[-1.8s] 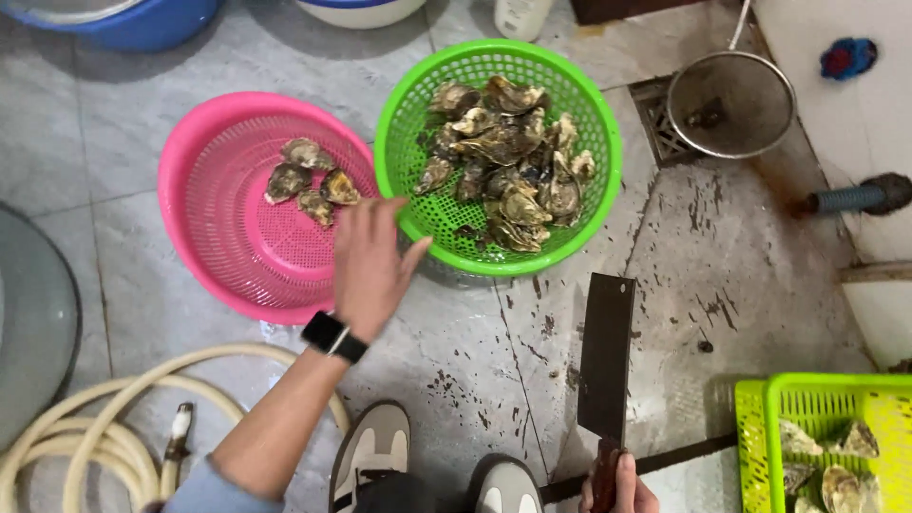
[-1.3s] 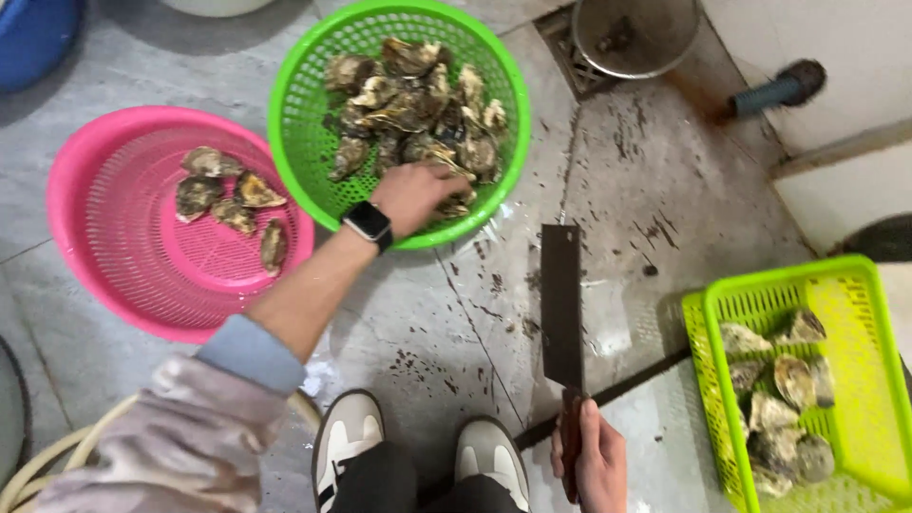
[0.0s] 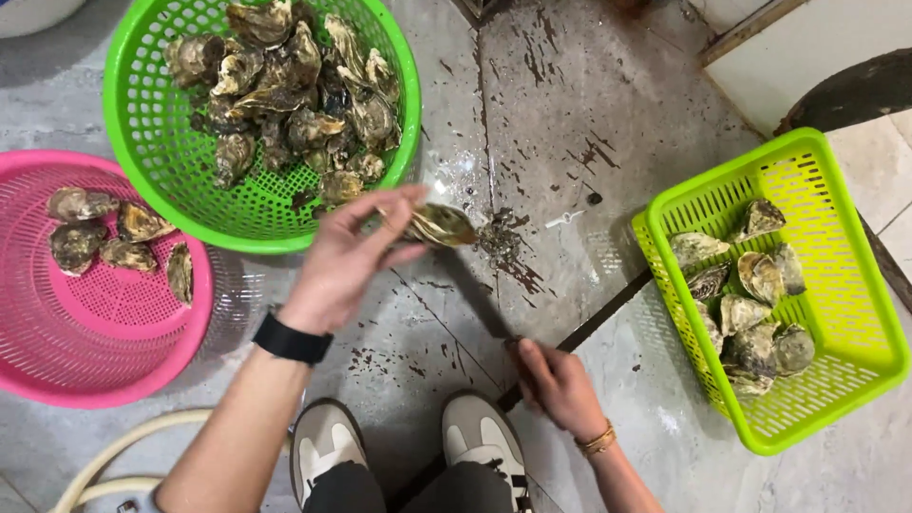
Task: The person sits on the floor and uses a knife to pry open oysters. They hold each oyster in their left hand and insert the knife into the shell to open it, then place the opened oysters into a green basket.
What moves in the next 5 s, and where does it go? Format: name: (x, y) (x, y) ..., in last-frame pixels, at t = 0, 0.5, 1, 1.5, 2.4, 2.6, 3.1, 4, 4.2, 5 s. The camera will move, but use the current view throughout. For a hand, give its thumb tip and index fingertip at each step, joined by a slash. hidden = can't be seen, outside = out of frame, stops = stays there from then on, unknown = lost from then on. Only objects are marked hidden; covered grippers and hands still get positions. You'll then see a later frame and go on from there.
cleaver with wooden handle: (477, 296) (521, 252) (522, 259) (525, 262) (472, 235) (480, 214) (482, 222) (465, 236) (462, 221) (477, 217)
greenish-brown oyster: (440, 224) (469, 232) (479, 256) (478, 261) (468, 256) (466, 255) (472, 253) (463, 258) stops
left hand: (407, 212)/(417, 198) (438, 243)/(445, 252) (451, 277)/(434, 279) (462, 294)/(463, 252) (455, 276)/(446, 265) (454, 278)/(445, 262) (453, 284)/(442, 272) (442, 282)/(438, 278) stops
right hand: (523, 344)/(529, 389) (558, 323)/(551, 376) (560, 335)/(555, 384) (563, 339)/(551, 384) (515, 322)/(510, 362) (525, 322)/(517, 366) (524, 316)/(509, 366) (508, 326)/(502, 360) (506, 303)/(501, 353) (504, 292)/(504, 342)

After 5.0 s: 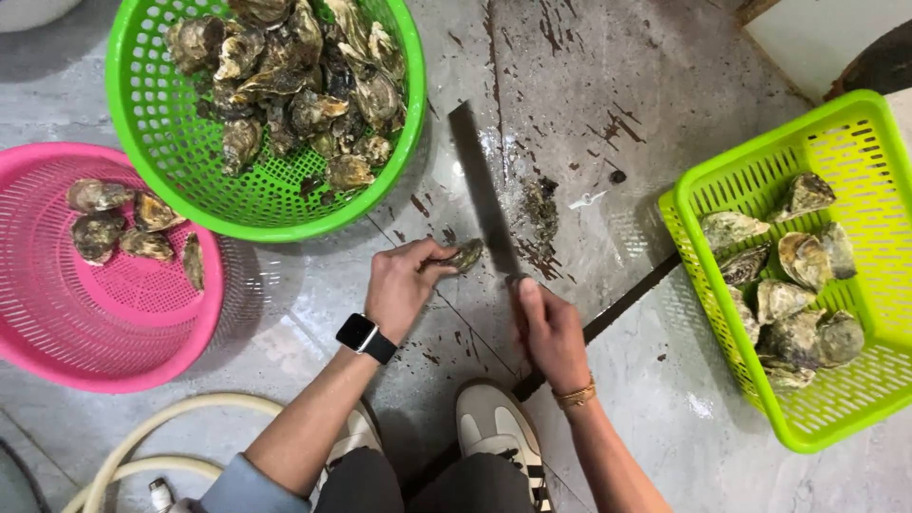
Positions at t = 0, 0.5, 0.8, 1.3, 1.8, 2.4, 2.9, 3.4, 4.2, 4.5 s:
cleaver with wooden handle: (487, 202) (507, 201) (499, 198) (486, 191) (501, 168) (478, 195) (477, 209) (497, 211) (489, 227) (519, 208)
greenish-brown oyster: (463, 256) (470, 244) (477, 245) (483, 248) (482, 245) (465, 250) (469, 256) (492, 259) (486, 262) (492, 257)
left hand: (453, 275)/(445, 264) (471, 274)/(466, 229) (470, 257)/(466, 245) (473, 250)/(471, 251) (466, 251)/(464, 257) (451, 257)/(456, 255) (445, 260)/(462, 261) (463, 264)/(480, 263) stops
right hand: (518, 282)/(519, 333) (547, 290)/(531, 348) (548, 295)/(536, 352) (543, 290)/(531, 332) (552, 276)/(531, 322) (528, 297)/(514, 341) (525, 299)/(517, 339) (542, 303)/(535, 321) (534, 313)/(536, 334) (563, 303)/(548, 352)

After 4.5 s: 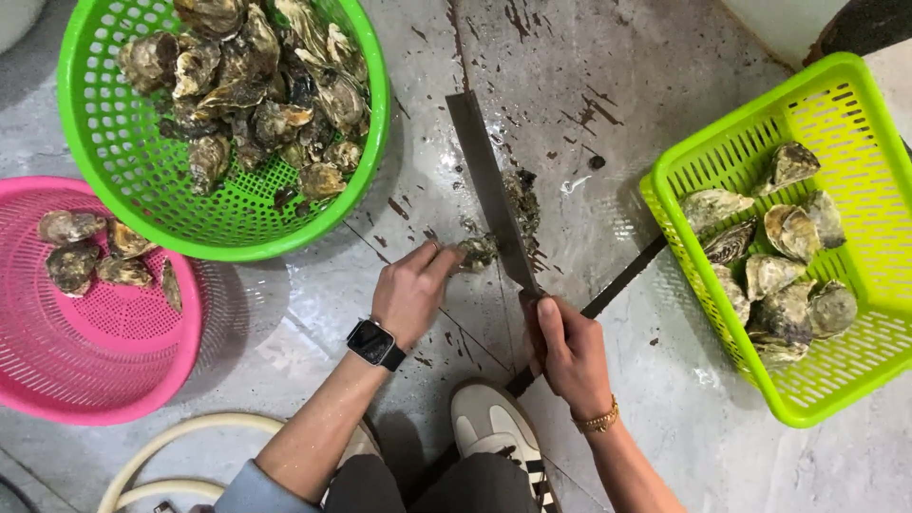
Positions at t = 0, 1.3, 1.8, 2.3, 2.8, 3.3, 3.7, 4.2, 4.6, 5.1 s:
cleaver with wooden handle: (494, 204) (493, 205) (481, 200) (490, 198) (486, 222) (490, 217) (477, 203) (471, 216) (462, 226) (472, 217)
greenish-brown oyster: (475, 254) (478, 265) (478, 264) (475, 261) (478, 265) (476, 265) (468, 259) (455, 246) (455, 256) (465, 248)
left hand: (446, 264)/(456, 264) (468, 280)/(471, 283) (463, 282)/(467, 281) (462, 280)/(463, 284) (468, 285)/(475, 287) (462, 279)/(469, 278) (443, 268)/(451, 269) (439, 266)/(437, 259) (441, 274)/(443, 270) (450, 269)/(442, 266)
right hand: (545, 298)/(534, 348) (537, 288)/(532, 323) (536, 291)/(533, 335) (545, 299)/(536, 347) (540, 301)/(540, 349) (537, 298)/(538, 338) (527, 290)/(527, 326) (519, 303)/(514, 333) (511, 306)/(512, 320) (521, 294)/(519, 314)

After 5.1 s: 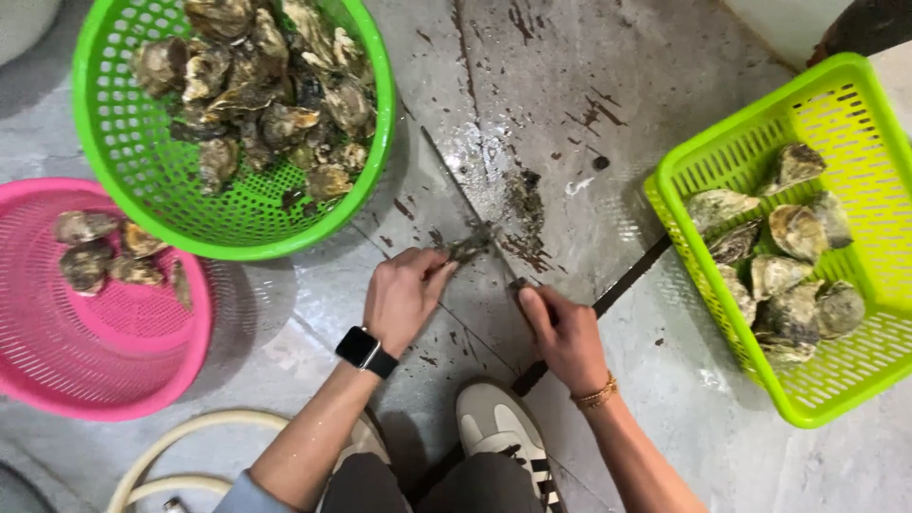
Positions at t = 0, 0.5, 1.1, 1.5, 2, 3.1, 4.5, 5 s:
cleaver with wooden handle: (475, 217) (500, 210) (467, 218) (467, 219) (469, 206) (466, 198) (457, 214) (453, 219)
greenish-brown oyster: (467, 248) (447, 252) (454, 259) (457, 257) (453, 255) (444, 252) stops
left hand: (452, 268)/(445, 266) (428, 257)/(434, 263) (441, 275)/(433, 274) (442, 278)/(437, 275) (436, 265)/(425, 265) (436, 260)/(422, 263) (440, 272)/(419, 252) (442, 274)/(423, 253)
right hand: (523, 294)/(522, 314) (540, 290)/(529, 342) (512, 299)/(510, 338) (515, 296)/(517, 325) (512, 282)/(515, 313) (507, 275)/(510, 323) (504, 295)/(503, 342) (502, 288)/(509, 329)

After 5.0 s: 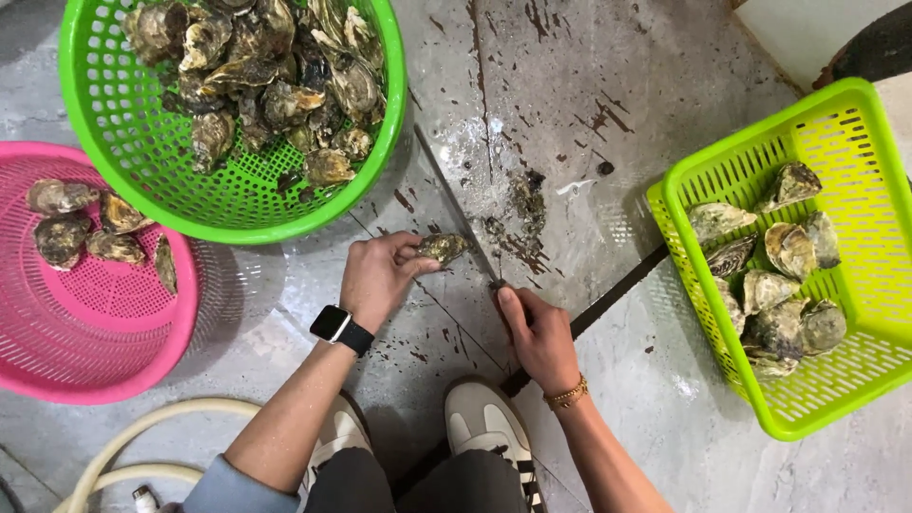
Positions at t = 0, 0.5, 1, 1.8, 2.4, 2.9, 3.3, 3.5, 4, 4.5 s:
cleaver with wooden handle: (459, 214) (466, 205) (470, 198) (457, 207) (477, 212) (493, 214) (489, 216) (492, 214) (488, 200) (483, 203)
greenish-brown oyster: (442, 248) (437, 256) (443, 258) (445, 254) (430, 256) outside (27, 265) stops
gray-brown teardrop oyster: (211, 140) (211, 140) (211, 140) (211, 140) (211, 140) (211, 140) (174, 96) (222, 152) (439, 239) (441, 249)
left hand: (441, 268)/(423, 246) (440, 263)/(415, 257) (439, 260)/(413, 261) (447, 265)/(424, 266) (412, 273)/(397, 275) (246, 184)/(242, 161) (203, 120)/(185, 97) (260, 175)/(235, 118) (439, 244)/(439, 215) (438, 256)/(433, 235)
right hand: (504, 287)/(508, 328) (509, 281)/(503, 330) (499, 275)/(493, 331) (497, 285)/(485, 344) (522, 281)/(525, 327) (541, 271)/(515, 329) (534, 273)/(515, 350) (538, 276)/(517, 349) (529, 275)/(507, 334) (523, 290)/(504, 349)

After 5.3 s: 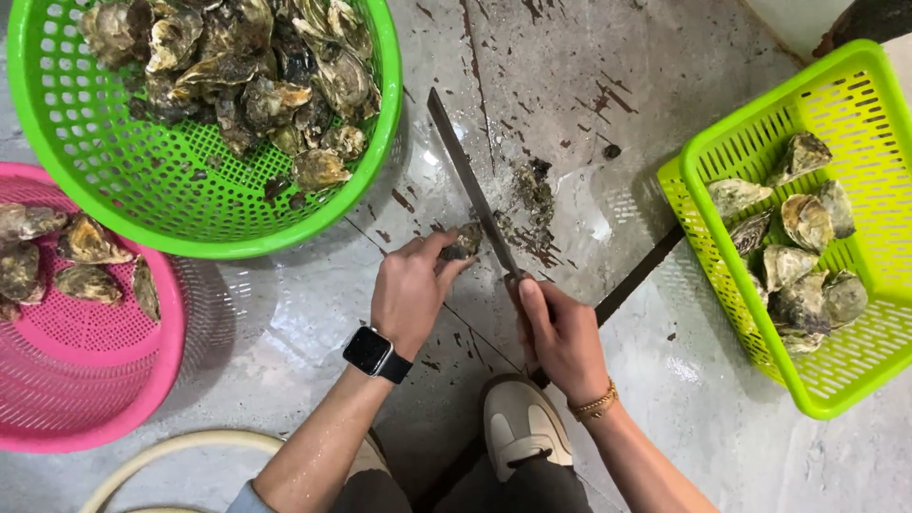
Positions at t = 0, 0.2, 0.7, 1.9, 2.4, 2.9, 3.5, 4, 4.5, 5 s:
cleaver with wooden handle: (477, 197) (481, 181) (486, 178) (465, 196) (492, 190) (500, 204) (495, 206) (490, 205) (471, 215) (460, 212)
left hand: (461, 262)/(452, 232) (460, 264)/(451, 234) (459, 265)/(441, 239) (461, 267)/(446, 244) (443, 242)/(434, 235) (427, 241)/(455, 201) (457, 272)/(445, 238) (449, 261)/(437, 235) (447, 244)/(429, 226) (448, 244)/(429, 230)
right hand: (528, 283)/(520, 326) (536, 288)/(523, 331) (533, 276)/(528, 332) (518, 280)/(520, 323) (538, 281)/(533, 342) (551, 287)/(546, 351) (549, 290)/(544, 353) (545, 292)/(538, 352) (530, 301)/(527, 351) (520, 299)/(521, 344)

